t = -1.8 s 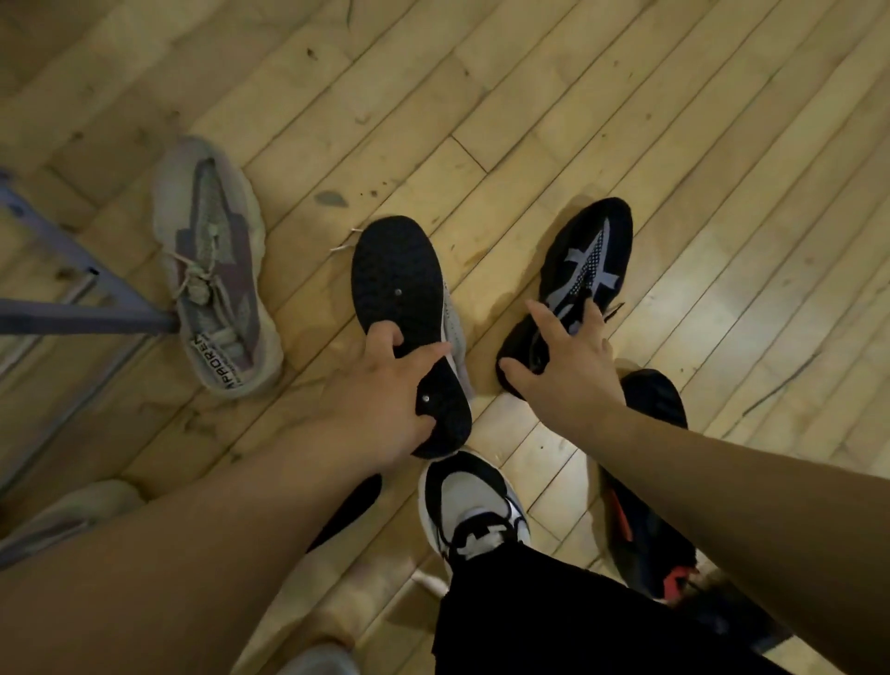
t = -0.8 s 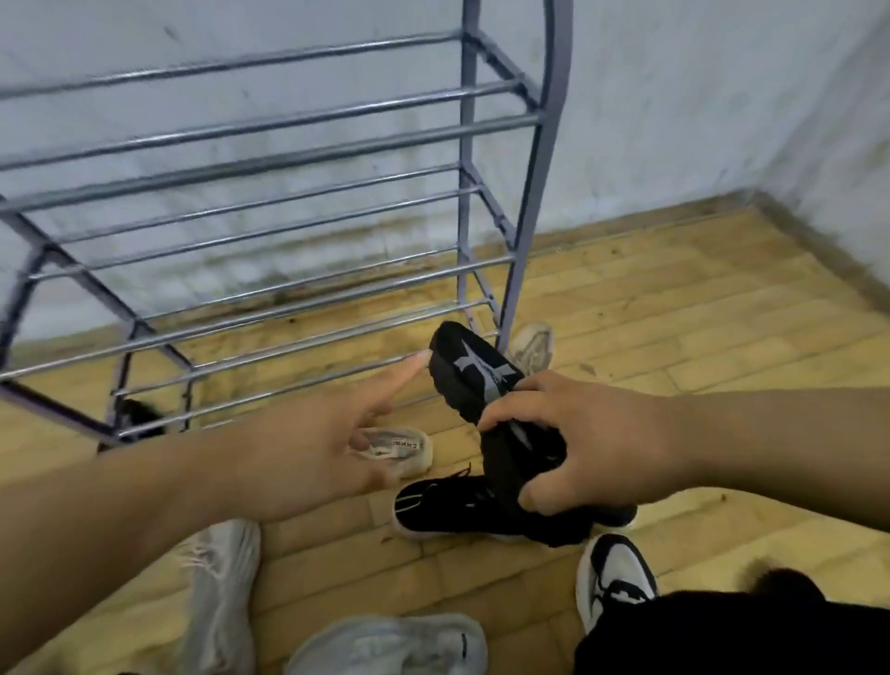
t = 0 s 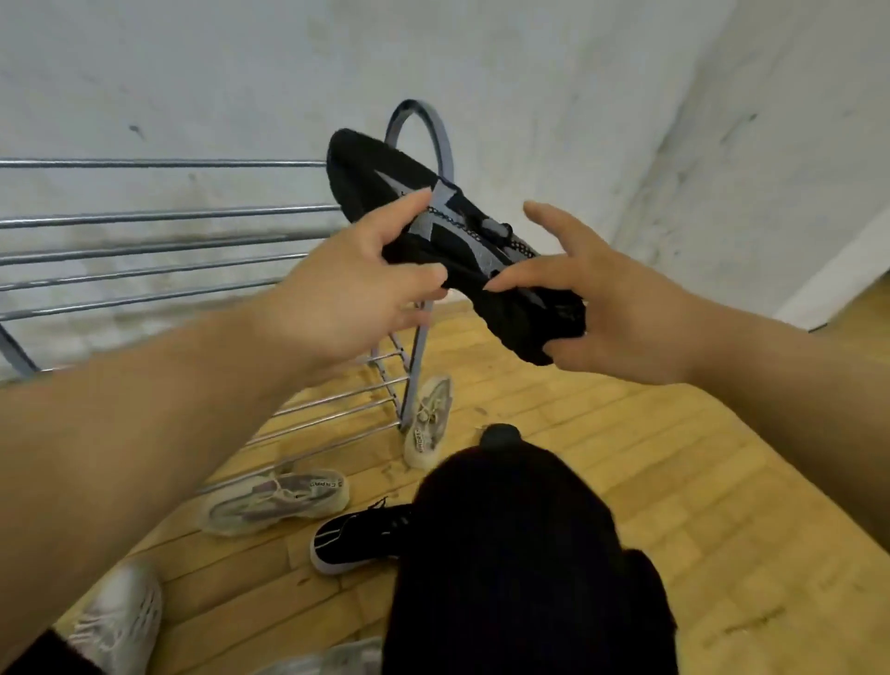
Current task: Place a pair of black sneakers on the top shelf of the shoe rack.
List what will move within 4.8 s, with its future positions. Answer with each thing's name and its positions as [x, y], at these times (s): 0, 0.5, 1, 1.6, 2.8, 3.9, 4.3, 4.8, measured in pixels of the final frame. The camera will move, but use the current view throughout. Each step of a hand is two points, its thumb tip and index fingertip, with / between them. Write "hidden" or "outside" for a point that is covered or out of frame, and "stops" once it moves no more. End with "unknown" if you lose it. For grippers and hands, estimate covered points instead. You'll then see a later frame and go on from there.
black sneaker with gray pattern: [452, 244] [620, 449] [385, 282] outside outside outside [296, 82] [315, 182]
black sneaker with gray pattern: [0, 502] [0, 502] [0, 502] [0, 502] [2, 549] outside [203, 86] [252, 184]
left hand: [437, 279]/[427, 197] [607, 463]/[609, 414] [357, 306]/[373, 236] outside outside outside [211, 84]/[224, 65] [288, 223]/[266, 204]
right hand: [545, 354]/[488, 290] [685, 569]/[640, 476] [478, 392]/[417, 307] outside outside outside [295, 160]/[310, 57] [311, 216]/[321, 162]

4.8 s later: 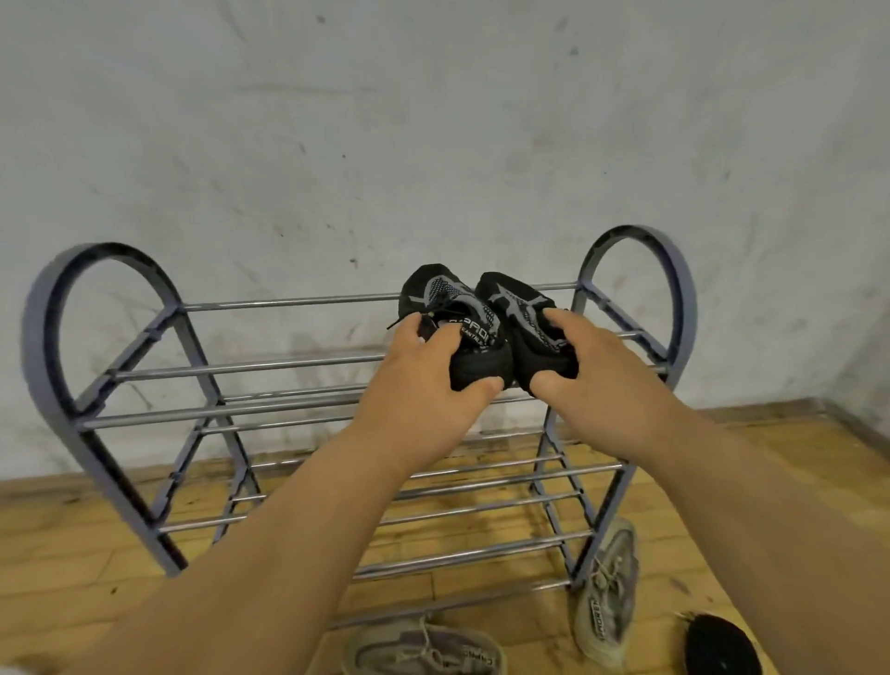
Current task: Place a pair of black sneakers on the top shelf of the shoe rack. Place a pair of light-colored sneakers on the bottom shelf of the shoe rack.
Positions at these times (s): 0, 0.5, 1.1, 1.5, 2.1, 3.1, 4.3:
black sneaker with gray pattern: [527, 327] [592, 319] [606, 321] [609, 318] [615, 328] [615, 328] hidden
black sneaker with gray pattern: [456, 324] [460, 328] [535, 324] [536, 319] [534, 331] [534, 331] hidden
beige sneaker: [424, 651] [424, 651] [424, 651] [424, 651] [424, 651] [424, 651] outside
left hand: [501, 382]/[477, 355] [498, 384]/[479, 361] [595, 375]/[564, 363] [582, 369]/[545, 351] [469, 414]/[461, 361] [345, 651]/[387, 545] outside/[376, 637]
right hand: [529, 376]/[537, 307] [606, 367]/[627, 316] [618, 371]/[645, 310] [627, 381]/[658, 312] [575, 483]/[606, 376] outside/[500, 568] outside/[487, 627]

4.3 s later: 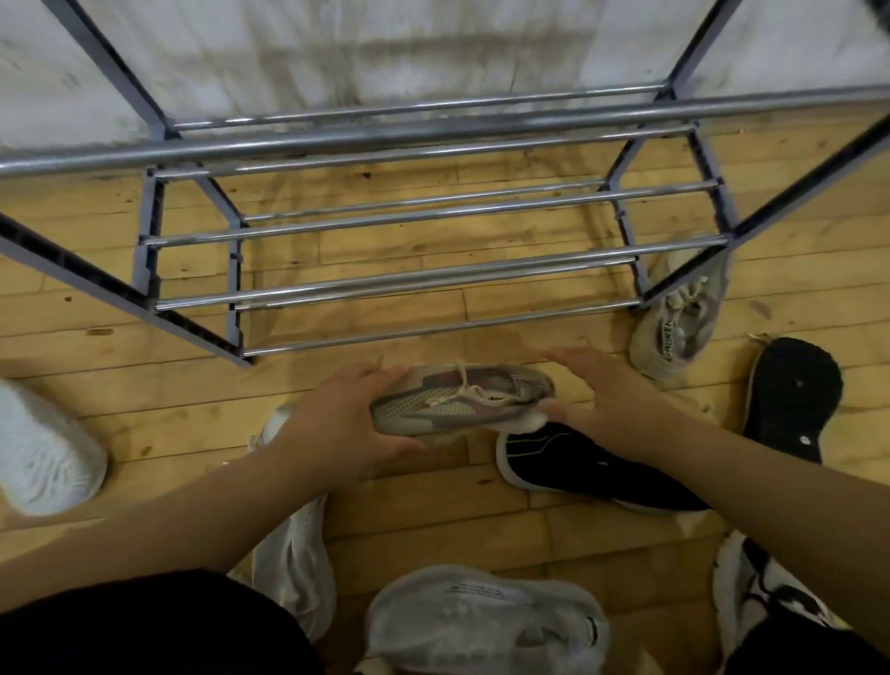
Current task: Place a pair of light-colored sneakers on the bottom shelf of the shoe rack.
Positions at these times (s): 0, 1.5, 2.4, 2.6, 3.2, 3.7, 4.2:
beige sneaker: [680, 312] [541, 361] [523, 255] stops
beige sneaker: [460, 398] [362, 414] [418, 398] [472, 379] [643, 320] [594, 284] [594, 274]
left hand: [424, 443]/[404, 355] [335, 470]/[279, 383] [375, 447]/[352, 359] [435, 421]/[433, 313] [550, 406]/[541, 315] [547, 325]/[527, 270] [541, 330]/[524, 266]
right hand: [541, 401]/[542, 347] [547, 437]/[534, 384] [505, 468]/[473, 376] [543, 459]/[512, 369] [653, 388]/[677, 329] [579, 349]/[603, 291] [586, 343]/[602, 287]

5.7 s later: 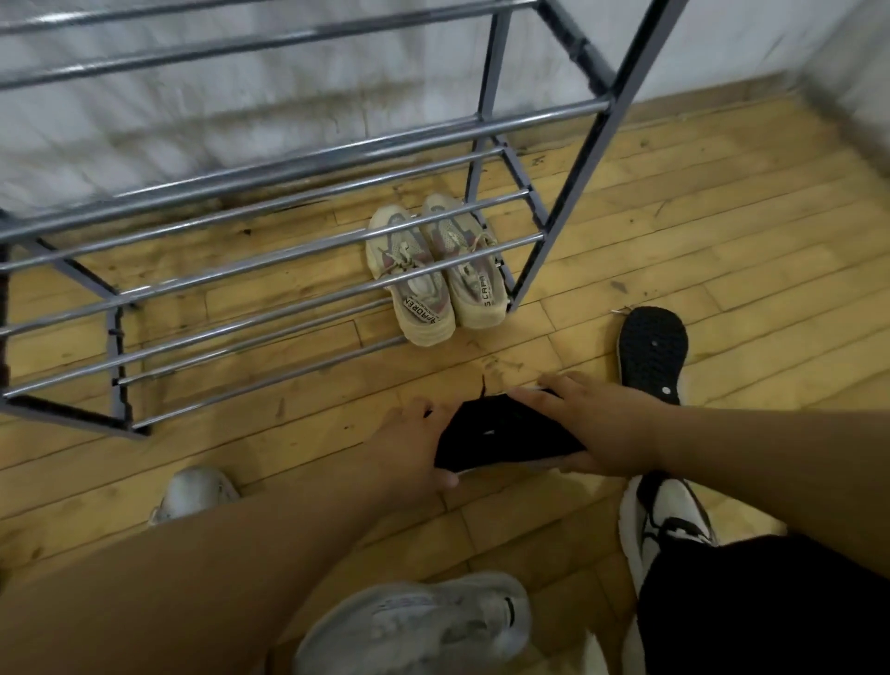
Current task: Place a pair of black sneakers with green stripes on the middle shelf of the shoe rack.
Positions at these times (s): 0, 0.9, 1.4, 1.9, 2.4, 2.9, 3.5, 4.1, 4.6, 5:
black sneaker with green stripes: [508, 433] outside outside hidden outside outside outside outside hidden [599, 158]
left hand: [462, 480]/[461, 393] outside outside unknown
right hand: [544, 461]/[508, 381] outside outside unknown

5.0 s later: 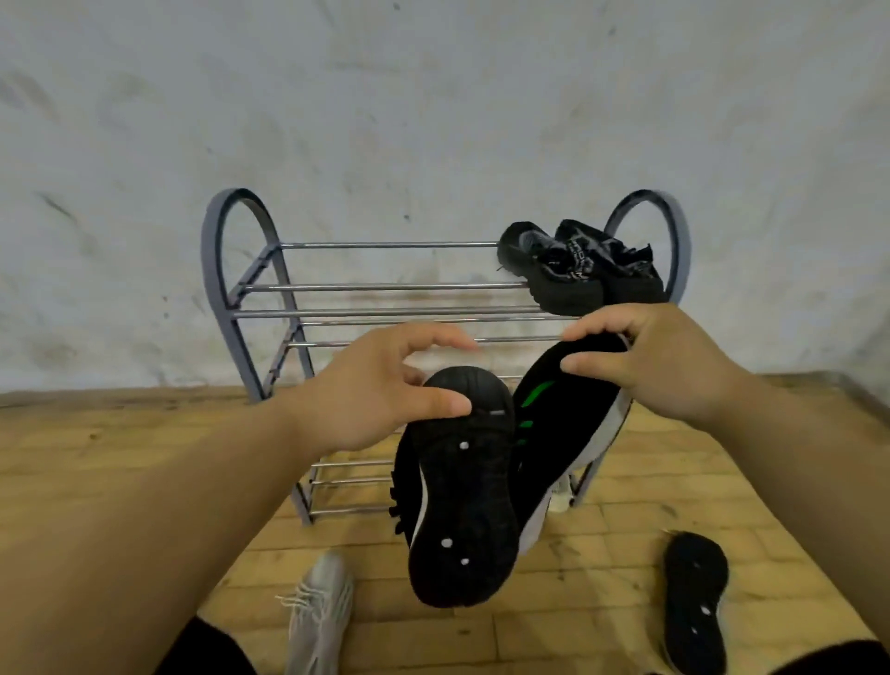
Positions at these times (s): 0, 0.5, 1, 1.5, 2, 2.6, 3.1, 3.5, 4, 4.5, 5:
black sneaker with green stripes: [567, 425] [515, 354] [376, 253] [345, 273] [409, 284] [364, 278] [411, 327] [414, 277] [361, 238] [408, 441] [461, 400]
black sneaker with green stripes: [456, 484] [473, 484] [441, 383] [437, 381] [544, 411] [497, 373] [519, 443] [461, 392] [433, 369] [551, 470] [544, 396]
left hand: [469, 401]/[481, 345] [497, 433]/[514, 359] [424, 307]/[385, 253] [391, 285]/[350, 266] [450, 390]/[416, 253] [413, 320]/[363, 253] [473, 358]/[413, 275] [461, 331]/[415, 270] [403, 282]/[389, 265] [391, 405]/[417, 357] [441, 378]/[446, 345]
right hand: [561, 365]/[559, 340] [512, 298]/[518, 251] [468, 418]/[464, 369] [449, 436]/[445, 327] [547, 403]/[488, 370] [566, 382]/[537, 302] [542, 333]/[539, 291] [522, 298]/[527, 236] [471, 399]/[447, 340] [577, 466]/[536, 422] [563, 393]/[550, 354]

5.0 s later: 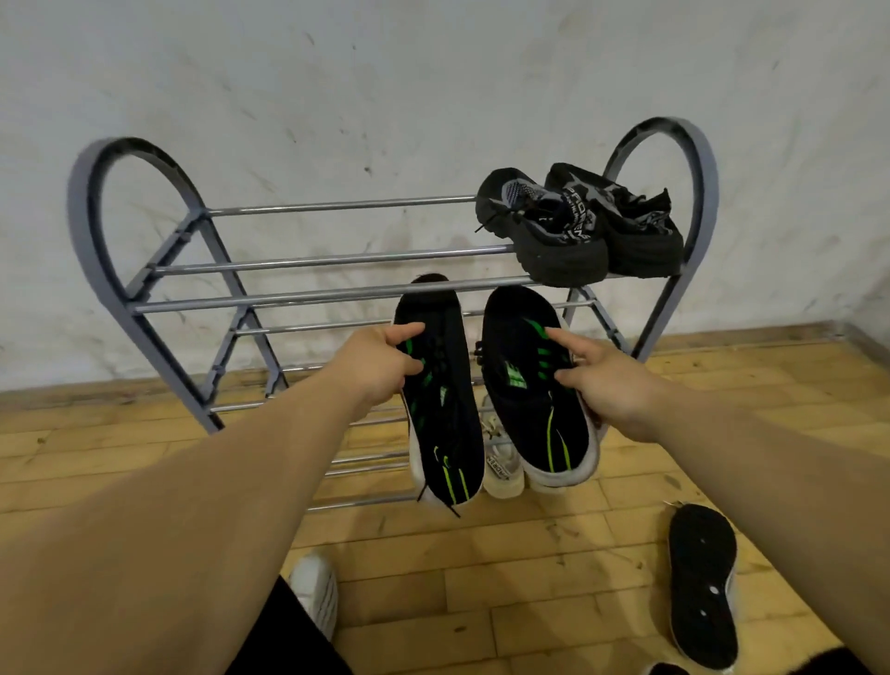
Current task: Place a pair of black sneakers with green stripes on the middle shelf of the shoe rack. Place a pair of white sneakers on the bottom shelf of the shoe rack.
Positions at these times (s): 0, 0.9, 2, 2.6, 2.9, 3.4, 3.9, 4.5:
black sneaker with green stripes: [439, 391] [449, 381] [456, 350] [470, 335] [495, 321] [504, 322] [504, 322] [516, 332]
black sneaker with green stripes: [537, 385] [519, 342] [552, 323] [561, 327] [562, 325] [565, 326] stops
left hand: [413, 367]/[418, 326] [463, 362]/[449, 334] [484, 414]/[466, 339] [506, 387]/[456, 325] [533, 366]/[483, 304] [546, 369]/[493, 307] [560, 372]/[494, 303] [718, 560]/[668, 471]
right hand: [559, 376]/[542, 330] [505, 397]/[522, 320] [549, 381]/[564, 313] [559, 383]/[578, 313] [565, 383]/[586, 310] [565, 380]/[585, 313] [608, 404]/[611, 349] [778, 564]/[760, 504]

